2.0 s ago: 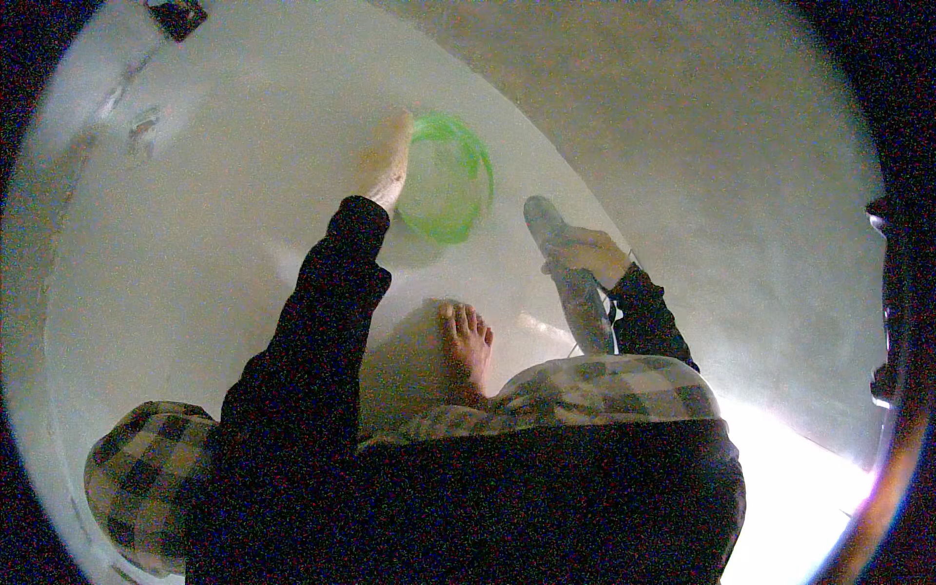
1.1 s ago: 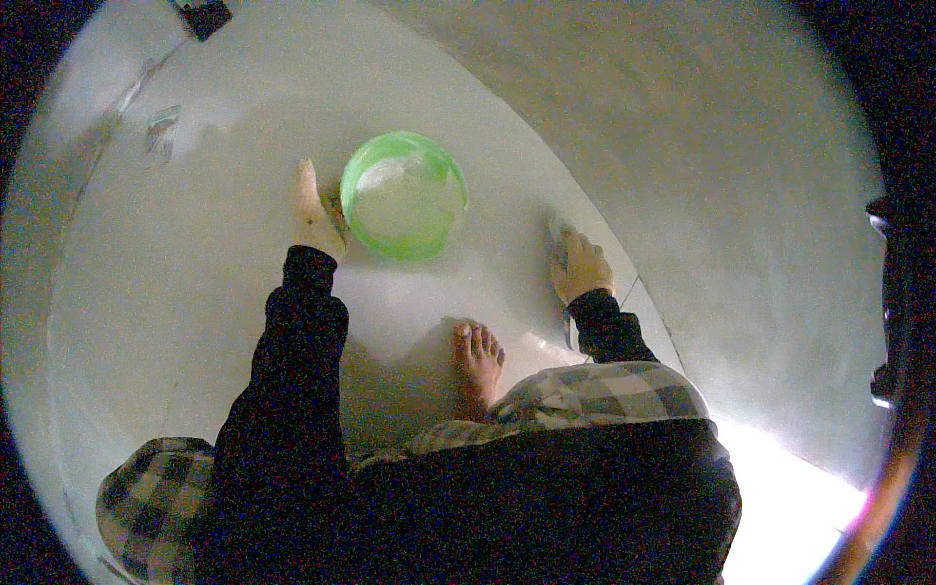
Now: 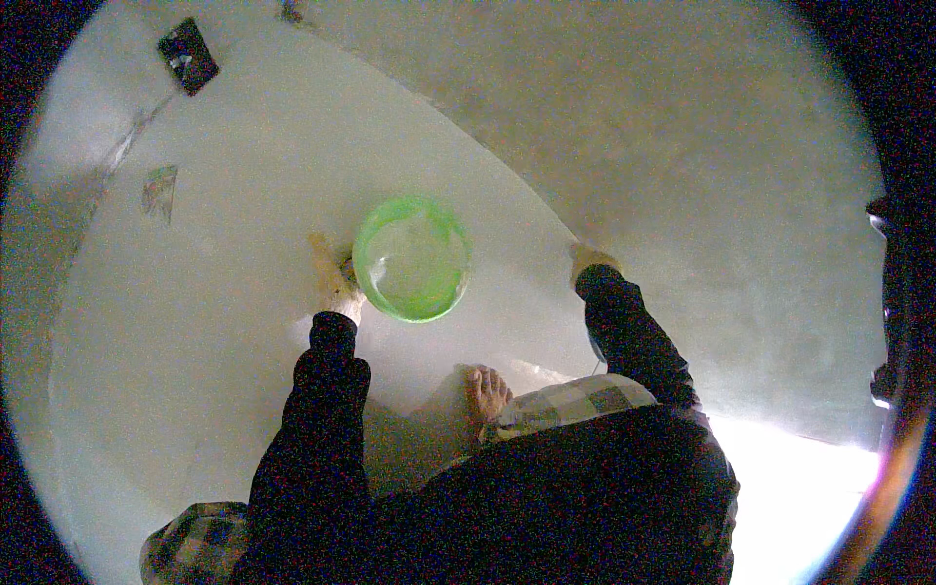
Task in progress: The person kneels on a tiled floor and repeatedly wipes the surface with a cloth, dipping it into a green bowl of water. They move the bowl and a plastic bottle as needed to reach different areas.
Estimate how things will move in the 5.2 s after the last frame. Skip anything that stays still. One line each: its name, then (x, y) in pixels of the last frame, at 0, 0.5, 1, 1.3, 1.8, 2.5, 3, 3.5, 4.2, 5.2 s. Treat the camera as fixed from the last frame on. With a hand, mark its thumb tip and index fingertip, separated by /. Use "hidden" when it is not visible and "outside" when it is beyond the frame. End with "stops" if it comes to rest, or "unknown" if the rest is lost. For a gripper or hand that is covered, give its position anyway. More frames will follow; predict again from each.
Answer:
green plastic bowl: (412, 259) (347, 286) (376, 254) (379, 237) (386, 248) (340, 252) (345, 265) (348, 256) (297, 272) (334, 268)
flip-flop with blue straps: hidden hidden (556, 310) (466, 228) (433, 258) (538, 271) (524, 230) (485, 218) hidden hidden
left hand: (327, 251)/(355, 247) (270, 276)/(303, 266) (341, 214)/(349, 205) (371, 196)/(369, 183) (372, 196)/(369, 194) (243, 253)/(289, 235) (248, 259)/(299, 246) (258, 261)/(299, 244) (222, 281)/(248, 263) (314, 280)/(297, 254)
right hand: (568, 255)/(572, 245) (463, 218)/(466, 207) (540, 286)/(534, 266) (473, 227)/(434, 212) (451, 268)/(412, 253) (531, 273)/(531, 248) (525, 237)/(529, 224) (465, 218)/(458, 198) (478, 198)/(478, 191) (501, 190)/(506, 177)

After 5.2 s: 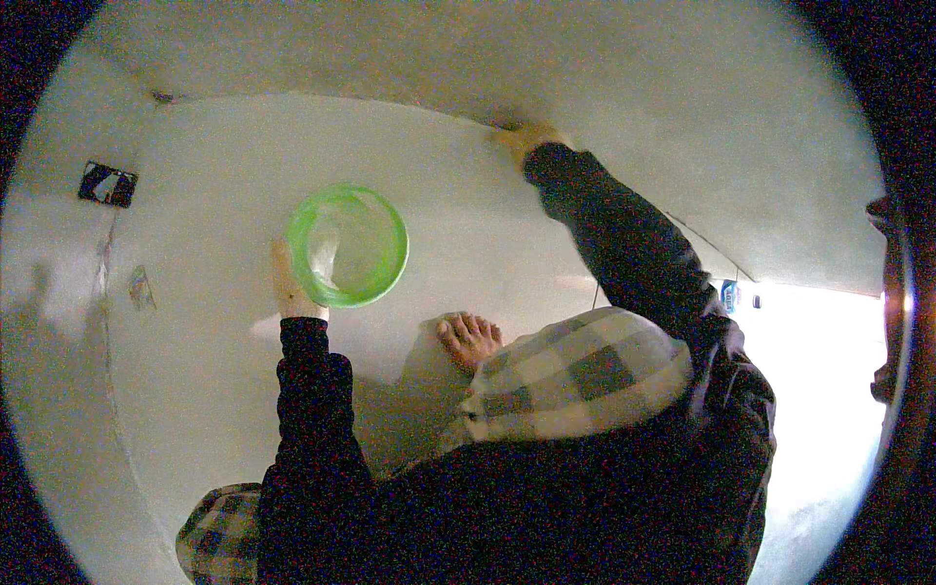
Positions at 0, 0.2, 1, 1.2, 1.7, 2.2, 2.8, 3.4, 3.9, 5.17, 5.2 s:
green plastic bowl: (347, 246) (355, 242) (397, 219) (408, 213) (371, 236) (383, 252) (379, 263) (428, 232) (439, 254) stops
flip-flop with blue straps: hidden hidden (458, 220) (516, 263) (550, 261) hidden hidden (641, 181) (531, 157) hidden hidden
left hand: (329, 260)/(309, 239) (305, 245)/(296, 229) (345, 213)/(337, 195) (348, 196)/(355, 192) (300, 234)/(325, 227) (322, 294)/(325, 285) (315, 306)/(320, 292) (356, 231)/(375, 218) (363, 267)/(380, 252) (400, 259)/(401, 246) (402, 258)/(401, 245)
right hand: (492, 133)/(498, 122) (601, 182)/(601, 160) (440, 242)/(425, 217) (488, 281)/(470, 265) (524, 220)/(527, 193) (452, 135)/(447, 126) (563, 160)/(559, 153) (633, 190)/(621, 178) (475, 164)/(463, 158) (575, 152)/(568, 144) (581, 149)/(576, 143)

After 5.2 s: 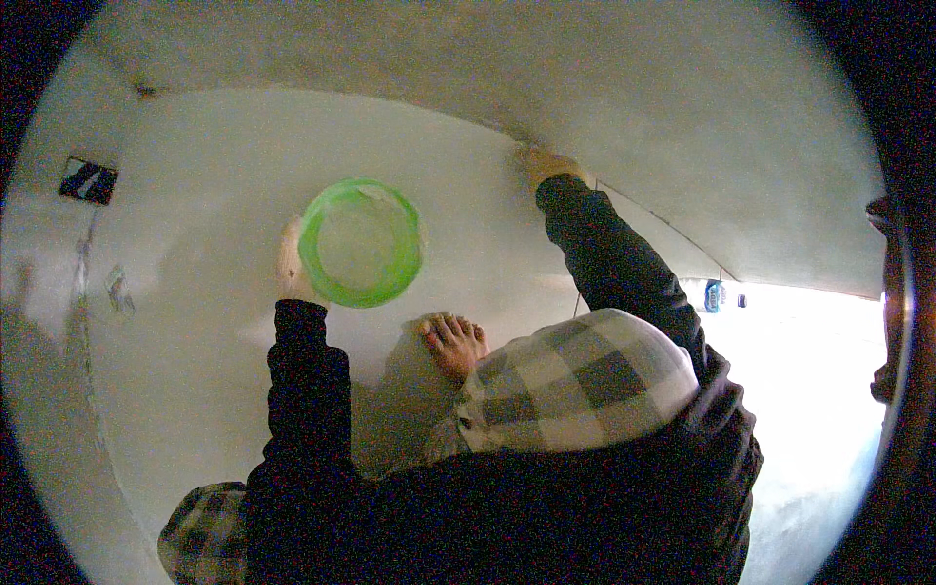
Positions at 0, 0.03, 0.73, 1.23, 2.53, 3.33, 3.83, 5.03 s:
green plastic bowl: (360, 243) (363, 241) (371, 238) (373, 237) (344, 233) (336, 248) (313, 259) (347, 241)
flip-flop with blue straps: hidden hidden hidden hidden (567, 259) (526, 221) (492, 180) hidden
left hand: (321, 232)/(329, 220) (324, 232)/(330, 219) (334, 230)/(332, 211) (337, 229)/(335, 213) (248, 255)/(291, 237) (239, 277)/(281, 257) (222, 284)/(261, 266) (248, 260)/(286, 238)
right hand: (544, 162)/(541, 154) (552, 160)/(551, 155) (563, 164)/(559, 154) (577, 187)/(573, 170) (555, 250)/(551, 227) (511, 219)/(503, 197) (439, 162)/(444, 156) (627, 244)/(629, 229)

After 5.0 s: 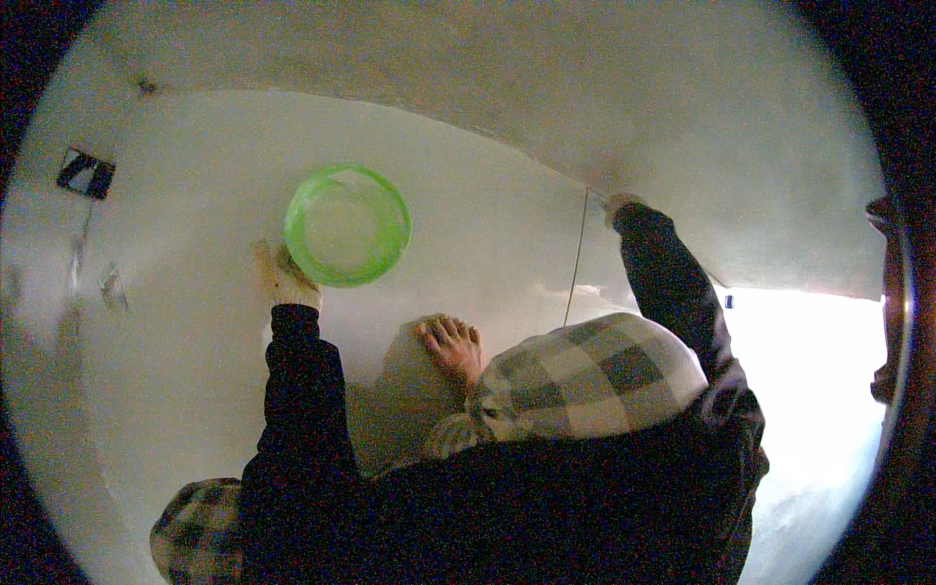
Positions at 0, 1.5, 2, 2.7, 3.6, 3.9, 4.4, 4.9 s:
green plastic bowl: (347, 225) (342, 216) (325, 223) (357, 214) (326, 213) (332, 212) (312, 233) (311, 237)
flip-flop with blue straps: hidden (475, 202) (466, 200) (452, 195) (476, 150) (493, 160) (520, 176) (442, 176)
left hand: (254, 244)/(288, 225) (283, 207)/(304, 200) (264, 209)/(289, 200) (298, 188)/(318, 186) (256, 210)/(282, 206) (262, 211)/(287, 207) (245, 236)/(269, 227) (247, 243)/(254, 232)
right hand: (609, 223)/(610, 210) (463, 210)/(450, 183) (506, 162)/(522, 155) (457, 203)/(442, 190) (481, 156)/(479, 135) (495, 162)/(499, 154) (514, 166)/(520, 147) (386, 168)/(394, 160)

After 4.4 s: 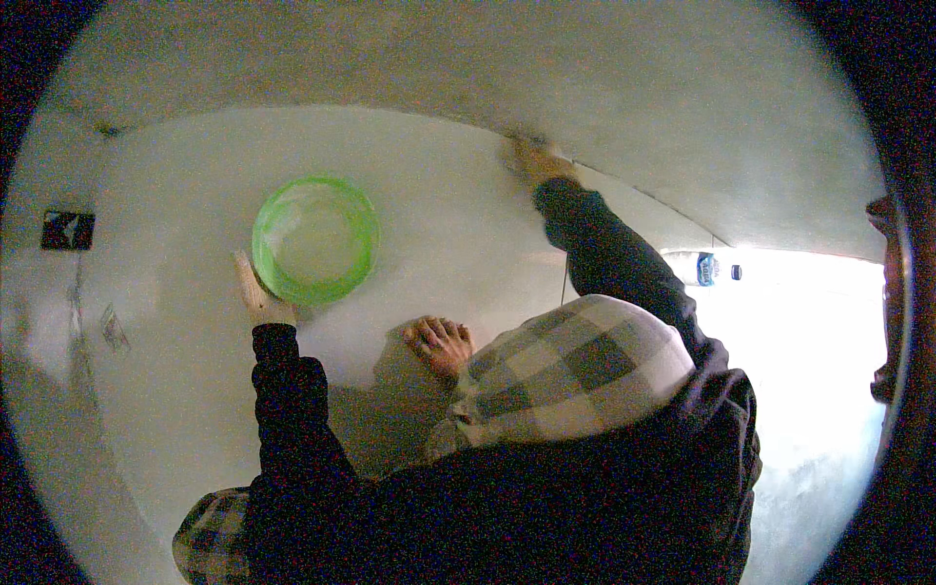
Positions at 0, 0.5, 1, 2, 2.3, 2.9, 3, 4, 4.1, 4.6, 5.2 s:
green plastic bowl: (314, 241) (318, 249) (317, 239) (374, 245) (362, 232) (275, 239) (271, 247) (260, 264) (261, 263) (232, 251) (241, 251)
flip-flop with blue straps: (529, 158) (450, 165) (646, 246) (608, 302) (528, 248) (488, 278) (485, 284) (372, 147) (374, 159) (477, 251) (468, 163)
left hand: (242, 255)/(266, 240) (246, 263)/(250, 248) (256, 240)/(275, 229) (310, 231)/(325, 225) (282, 235)/(316, 215) (224, 243)/(220, 231) (220, 246)/(210, 225) (253, 203)/(248, 180) (255, 200)/(250, 178) (197, 253)/(215, 242) (208, 342)/(174, 335)
right hand: (523, 149)/(526, 128) (388, 162)/(395, 152) (647, 253)/(638, 232) (578, 299)/(572, 283) (533, 186)/(491, 215) (480, 230)/(434, 244) (469, 238)/(422, 252) (304, 195)/(280, 178) (311, 202)/(295, 183) (402, 208)/(366, 237) (439, 145)/(429, 108)

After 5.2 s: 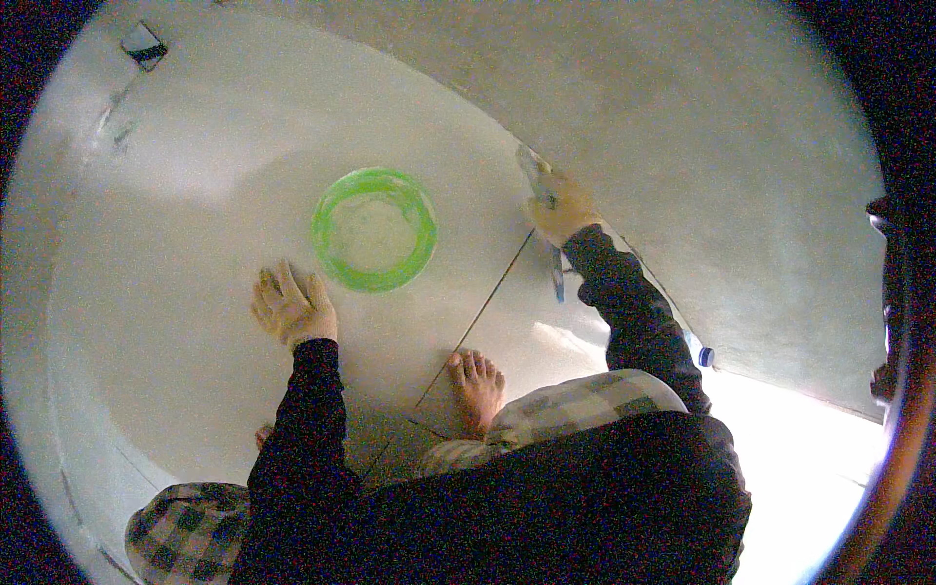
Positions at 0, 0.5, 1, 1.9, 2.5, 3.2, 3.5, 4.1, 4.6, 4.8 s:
flip-flop with blue straps: (548, 222) (519, 154) (526, 165) (536, 181) (542, 189) (557, 166) stops
left hand: (308, 279)/(279, 262) (331, 282)/(295, 262) (335, 263)/(296, 245) (338, 291)/(301, 274) (337, 290)/(298, 273) (347, 281)/(307, 265) (342, 278)/(308, 263) (295, 237)/(268, 230) (319, 228)/(293, 222) (328, 209)/(297, 203)
right hand: (535, 205)/(535, 176) (523, 165)/(522, 147) (563, 165)/(558, 147) (526, 181)/(527, 159) (520, 200)/(510, 176) (534, 150)/(538, 148) (519, 151)/(525, 153) (714, 414)/(726, 416) (595, 314)/(603, 306) (479, 176)/(493, 121)

